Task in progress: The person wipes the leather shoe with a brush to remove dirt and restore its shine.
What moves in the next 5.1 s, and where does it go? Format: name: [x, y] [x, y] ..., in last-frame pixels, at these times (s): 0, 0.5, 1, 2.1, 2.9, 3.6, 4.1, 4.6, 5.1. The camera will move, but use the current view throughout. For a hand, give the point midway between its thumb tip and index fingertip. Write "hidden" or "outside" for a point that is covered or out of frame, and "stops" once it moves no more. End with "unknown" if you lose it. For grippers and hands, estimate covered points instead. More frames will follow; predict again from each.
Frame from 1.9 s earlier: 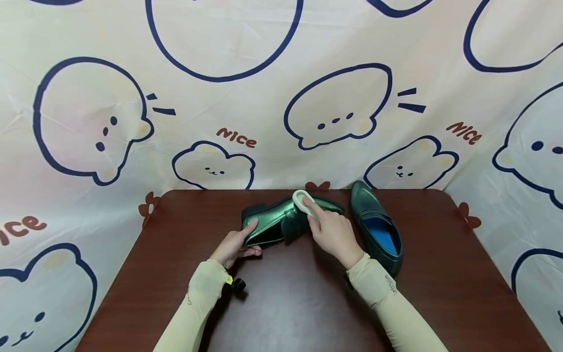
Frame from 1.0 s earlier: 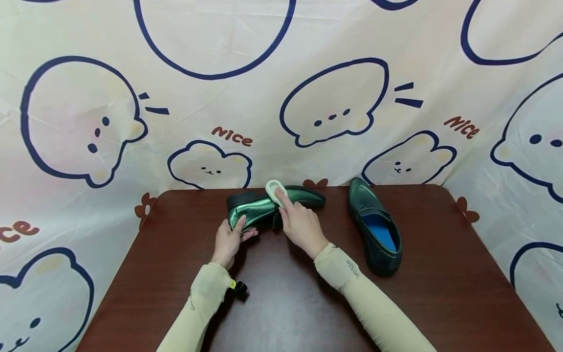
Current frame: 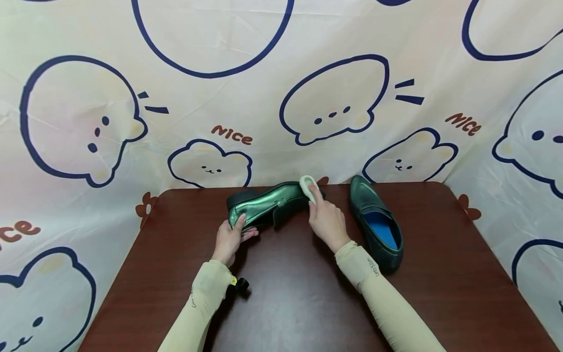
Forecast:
pale green shoe brush: [311, 194] [290, 191] [291, 196] [290, 189] [324, 194] [290, 194] [309, 193] [332, 197] [289, 194]
right hand: [304, 193] [288, 190] [289, 205] [287, 194] [318, 204] [288, 201] [305, 202] [326, 207] [288, 201]

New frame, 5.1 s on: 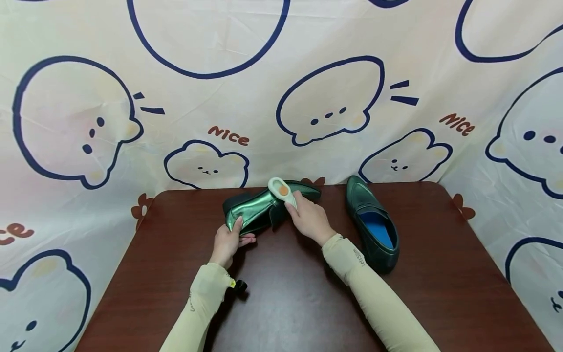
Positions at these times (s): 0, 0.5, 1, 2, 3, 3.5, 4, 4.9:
pale green shoe brush: [286, 195] [313, 193] [319, 189] [317, 191] [297, 190] [318, 192] [331, 197] [296, 189]
right hand: [285, 202] [309, 203] [314, 198] [312, 198] [295, 196] [313, 197] [327, 207] [294, 194]

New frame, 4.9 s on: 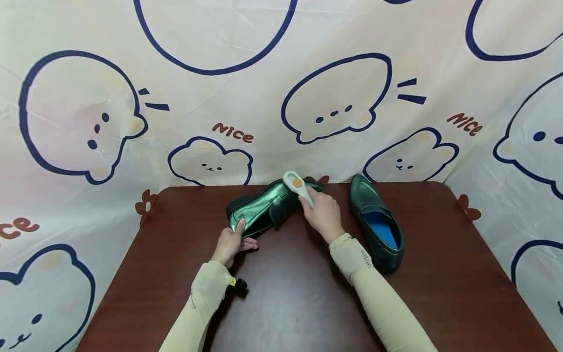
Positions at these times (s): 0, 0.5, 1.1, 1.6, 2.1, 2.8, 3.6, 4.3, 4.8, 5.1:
pale green shoe brush: [300, 188] [334, 193] [281, 190] [306, 187] [333, 190] [292, 188] [331, 192] [331, 189] [372, 171] [417, 173]
right hand: [297, 192] [328, 201] [279, 195] [302, 193] [326, 198] [291, 195] [323, 200] [325, 197] [366, 180] [409, 181]

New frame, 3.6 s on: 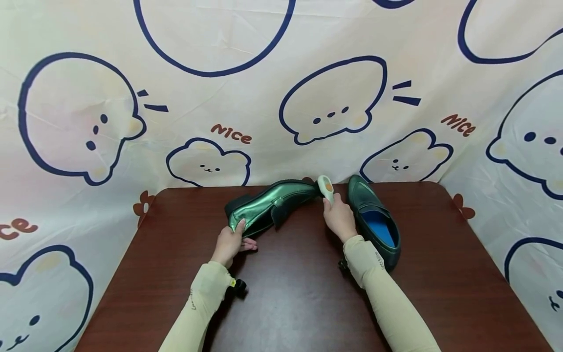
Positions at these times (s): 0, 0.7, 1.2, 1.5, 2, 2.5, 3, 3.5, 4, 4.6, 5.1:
green leather loafer: [268, 205] [268, 205] [270, 204] [270, 205] [270, 204] [270, 204] [270, 206] [271, 204] [295, 207] [313, 209] [321, 207]
pale green shoe brush: [328, 192] [328, 189] [369, 171] [412, 172] [424, 200] [423, 208] [425, 210] [426, 213] stops
left hand: [240, 225] [240, 226] [241, 226] [241, 225] [241, 225] [238, 225] [240, 234] [228, 229] [246, 226] [277, 241] [297, 243]
right hand: [321, 200] [322, 197] [363, 180] [404, 181] [424, 208] [419, 217] [420, 209] [399, 189] [314, 208] [312, 207] [324, 201]

